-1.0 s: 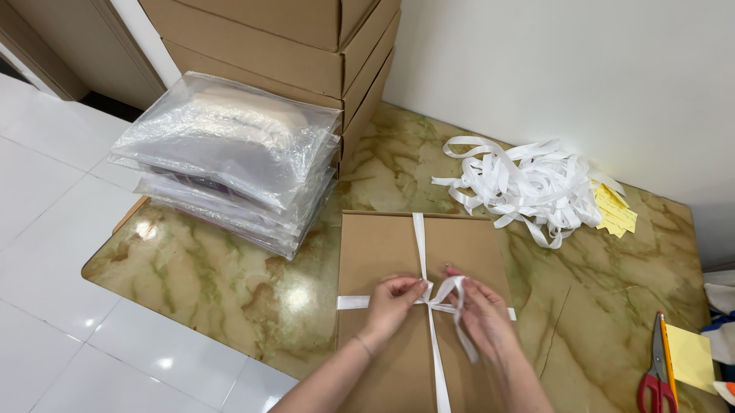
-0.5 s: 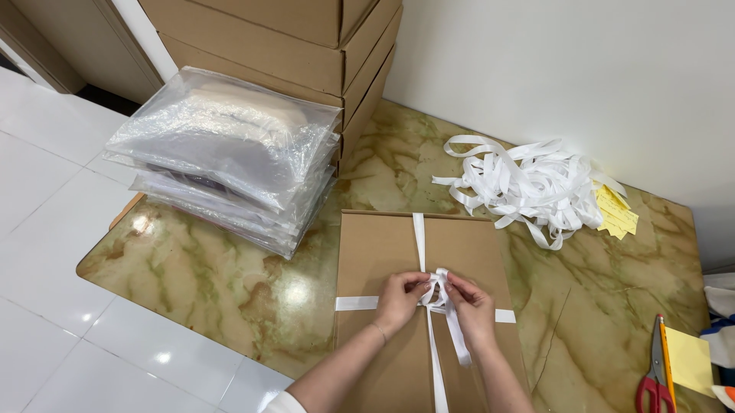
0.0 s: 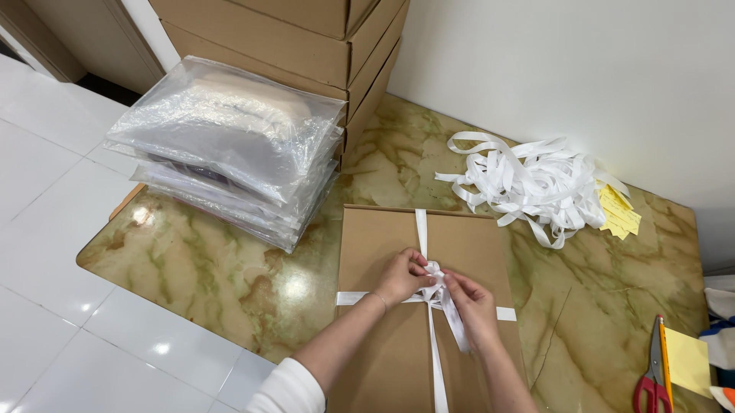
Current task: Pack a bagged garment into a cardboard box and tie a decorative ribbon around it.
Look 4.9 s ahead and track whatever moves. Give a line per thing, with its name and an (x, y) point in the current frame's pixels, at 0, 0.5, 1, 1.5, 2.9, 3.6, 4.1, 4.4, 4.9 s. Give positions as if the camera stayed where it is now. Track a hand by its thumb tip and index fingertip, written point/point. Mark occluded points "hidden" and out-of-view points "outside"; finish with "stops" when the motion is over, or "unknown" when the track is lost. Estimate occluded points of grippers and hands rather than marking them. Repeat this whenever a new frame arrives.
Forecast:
left hand: (436, 283)/(424, 268) (424, 293)/(428, 277) (425, 298)/(432, 286) (432, 288)/(422, 294) (408, 307)/(402, 309) (421, 329)/(430, 297) (423, 327)/(431, 295) (423, 321)/(434, 289) (432, 275)/(420, 273)
right hand: (444, 280)/(441, 271) (441, 289)/(438, 286) (440, 296)/(444, 297) (437, 303)/(438, 304) (455, 330)/(453, 323) (462, 336)/(458, 332) (474, 348)/(471, 344) (472, 352)/(477, 337) (452, 312)/(457, 322)

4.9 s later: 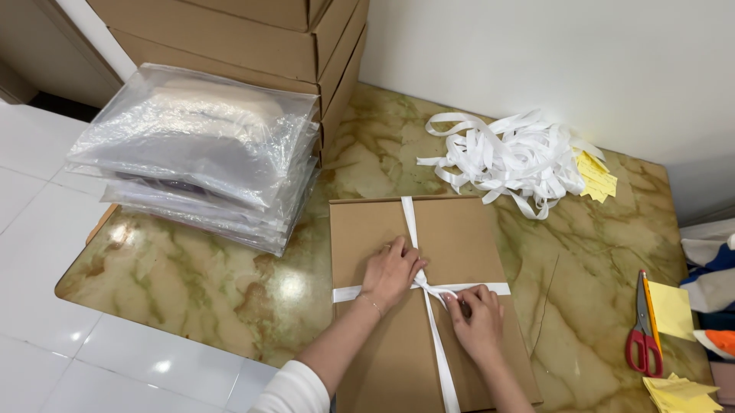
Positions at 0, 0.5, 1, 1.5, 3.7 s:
flat brown cardboard box: (423, 297) (423, 297) (423, 297) (423, 297) (415, 283)
left hand: (425, 261)/(412, 261) (399, 262)/(391, 268) (391, 275)/(379, 271) (382, 304)/(378, 296) (322, 254)/(318, 242)
right hand: (447, 295)/(453, 304) (449, 291)/(453, 303) (487, 309)/(490, 302) (503, 328)/(509, 318) outside

